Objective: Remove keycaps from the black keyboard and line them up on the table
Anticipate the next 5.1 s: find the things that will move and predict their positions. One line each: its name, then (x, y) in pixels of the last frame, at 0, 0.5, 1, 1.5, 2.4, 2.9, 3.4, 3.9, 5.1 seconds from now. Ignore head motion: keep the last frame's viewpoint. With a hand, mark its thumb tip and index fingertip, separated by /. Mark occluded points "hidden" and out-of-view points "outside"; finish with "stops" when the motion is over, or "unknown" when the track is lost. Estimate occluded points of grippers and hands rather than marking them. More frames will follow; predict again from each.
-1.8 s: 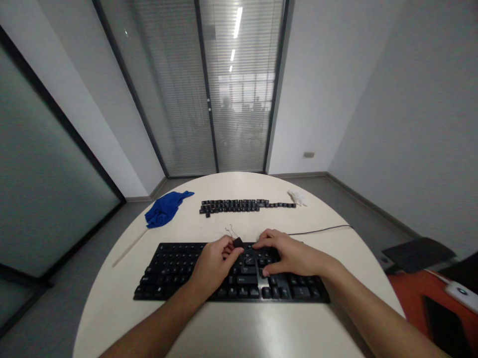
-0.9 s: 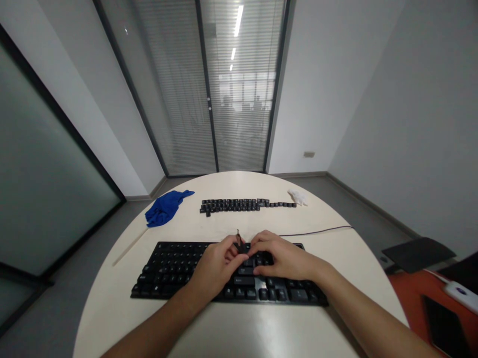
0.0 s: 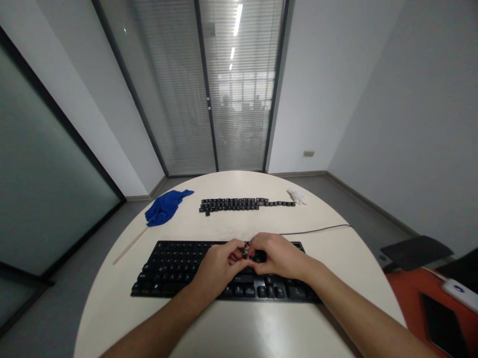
wire keycap puller: (245, 249) (244, 245) (239, 245) (233, 242) (235, 244) (234, 245) (236, 251) (240, 250) (236, 248)
black keycap: hidden hidden hidden hidden (249, 250) (250, 251) (254, 248) (262, 241) (266, 229)
left hand: (252, 261)/(249, 256) (251, 261)/(248, 254) (247, 255)/(243, 247) (246, 247)/(238, 242) (244, 250)/(246, 246) (243, 249)/(247, 248) (244, 254)/(250, 255) (246, 258)/(251, 258) (244, 254)/(249, 255)
right hand: (252, 266)/(249, 259) (255, 259)/(246, 259) (250, 265)/(245, 260) (248, 261)/(245, 258) (248, 258)/(244, 249) (250, 255)/(244, 252) (257, 248)/(249, 249) (266, 243)/(257, 243) (268, 231)/(263, 228)

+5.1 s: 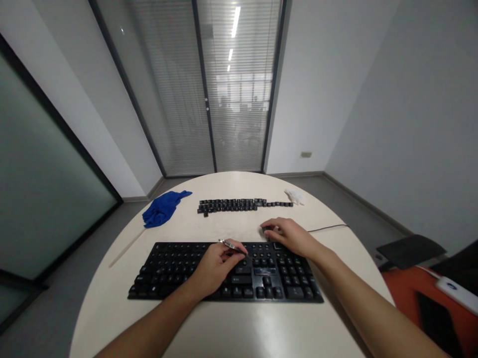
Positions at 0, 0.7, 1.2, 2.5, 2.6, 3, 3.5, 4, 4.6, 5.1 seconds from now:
black keycap: (264, 230) (263, 209) stops
left hand: (243, 254)/(247, 256) (244, 255)/(249, 255) (244, 255)/(248, 256) (245, 252)/(249, 251) (245, 252)/(249, 251) (245, 252)/(249, 252) (247, 256)/(253, 254) (247, 249)/(246, 248) (245, 248)/(246, 246) (247, 253)/(249, 251)
right hand: (266, 232)/(261, 228) (267, 210)/(264, 208) (265, 210)/(263, 206) (266, 256)/(262, 246) (264, 256)/(260, 247) (261, 255)/(257, 246) (261, 256)/(255, 253) (252, 268)/(251, 260) (252, 258)/(247, 255) (253, 258)/(249, 256)

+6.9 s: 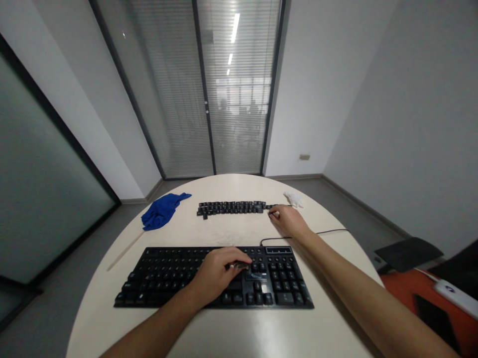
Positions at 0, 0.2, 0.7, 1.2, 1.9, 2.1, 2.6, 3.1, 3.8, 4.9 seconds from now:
wire keycap puller: (240, 266) (241, 264) (241, 264) (240, 264) (235, 250) (236, 248) (234, 246) (235, 248) (235, 246) (239, 252)
left hand: (245, 264)/(253, 264) (245, 266)/(253, 264) (245, 266)/(252, 264) (245, 265)/(252, 263) (242, 254)/(248, 254) (242, 251)/(246, 250) (240, 252)/(242, 244) (241, 254)/(244, 246) (240, 252)/(242, 246) (245, 257)/(246, 259)
right hand: (272, 215)/(270, 213) (270, 212)/(267, 211) (268, 212)/(266, 209) (267, 213)/(266, 208) (258, 260)/(251, 250) (256, 258)/(248, 250) (252, 258)/(246, 251) (251, 258)/(246, 250) (251, 257)/(245, 251) (251, 251)/(245, 249)

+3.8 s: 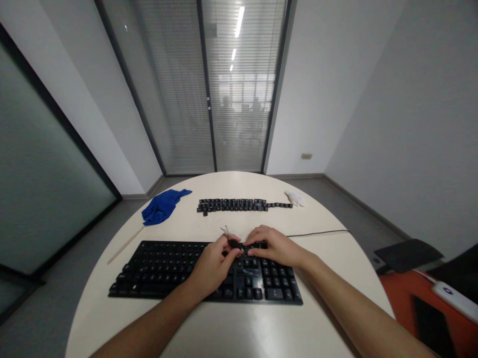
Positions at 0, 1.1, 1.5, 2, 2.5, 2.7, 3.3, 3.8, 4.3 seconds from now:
wire keycap puller: (233, 243) (236, 249) (235, 248) (231, 245) (223, 235) (225, 237) (232, 248) stops
left hand: (238, 249)/(240, 243) (243, 254)/(243, 256) (242, 253)/(243, 254) (241, 250)/(240, 250) (234, 237)/(228, 238) (236, 239)/(230, 240) (242, 252)/(240, 251) stops

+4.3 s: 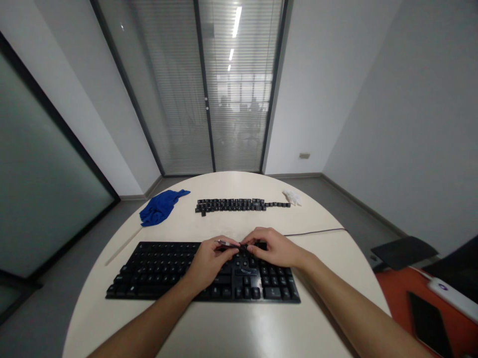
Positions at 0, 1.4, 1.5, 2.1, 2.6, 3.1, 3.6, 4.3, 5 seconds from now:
wire keycap puller: (230, 247) (233, 257) (234, 259) (238, 263) stops
black keycap: (243, 247) (245, 251) (246, 251) (248, 241) (260, 226) (261, 225) (270, 219) (270, 211) (270, 211)
left hand: (238, 250)/(240, 248) (243, 258)/(246, 256) (243, 260)/(246, 257) (239, 263)/(247, 262) stops
right hand: (250, 248)/(242, 245) (248, 252)/(241, 251) (249, 252)/(242, 250) (252, 242)/(246, 241) (263, 226)/(258, 224) (266, 229)/(260, 223) (274, 221)/(270, 217) (274, 214)/(271, 211) (273, 217)/(269, 215)

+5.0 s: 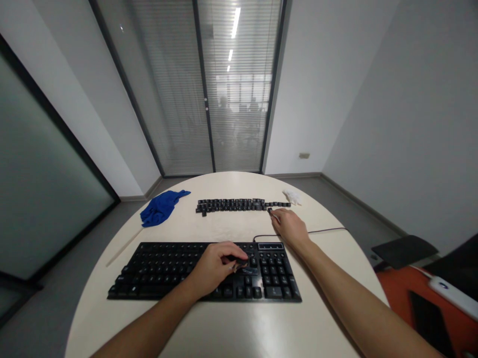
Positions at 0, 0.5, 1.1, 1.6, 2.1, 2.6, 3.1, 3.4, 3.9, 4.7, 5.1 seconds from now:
wire keycap puller: (240, 264) (240, 264) (240, 264) (235, 253) (239, 248) (239, 247) (244, 256) (239, 248) (233, 244) stops
left hand: (242, 264)/(248, 261) (242, 263)/(248, 261) (243, 264)/(248, 261) (242, 255)/(246, 254) (242, 253)/(244, 255) (243, 252)/(242, 256) (248, 262)/(247, 262) (244, 254)/(239, 258) (243, 247)/(238, 248) stops
right hand: (273, 217)/(270, 215) (272, 217)/(268, 214) (272, 217)/(268, 215) (265, 245)/(264, 245) (260, 247)/(258, 246) (258, 247)/(255, 246) (256, 263)/(250, 258) (251, 268)/(247, 261) (251, 263)/(247, 259) stops

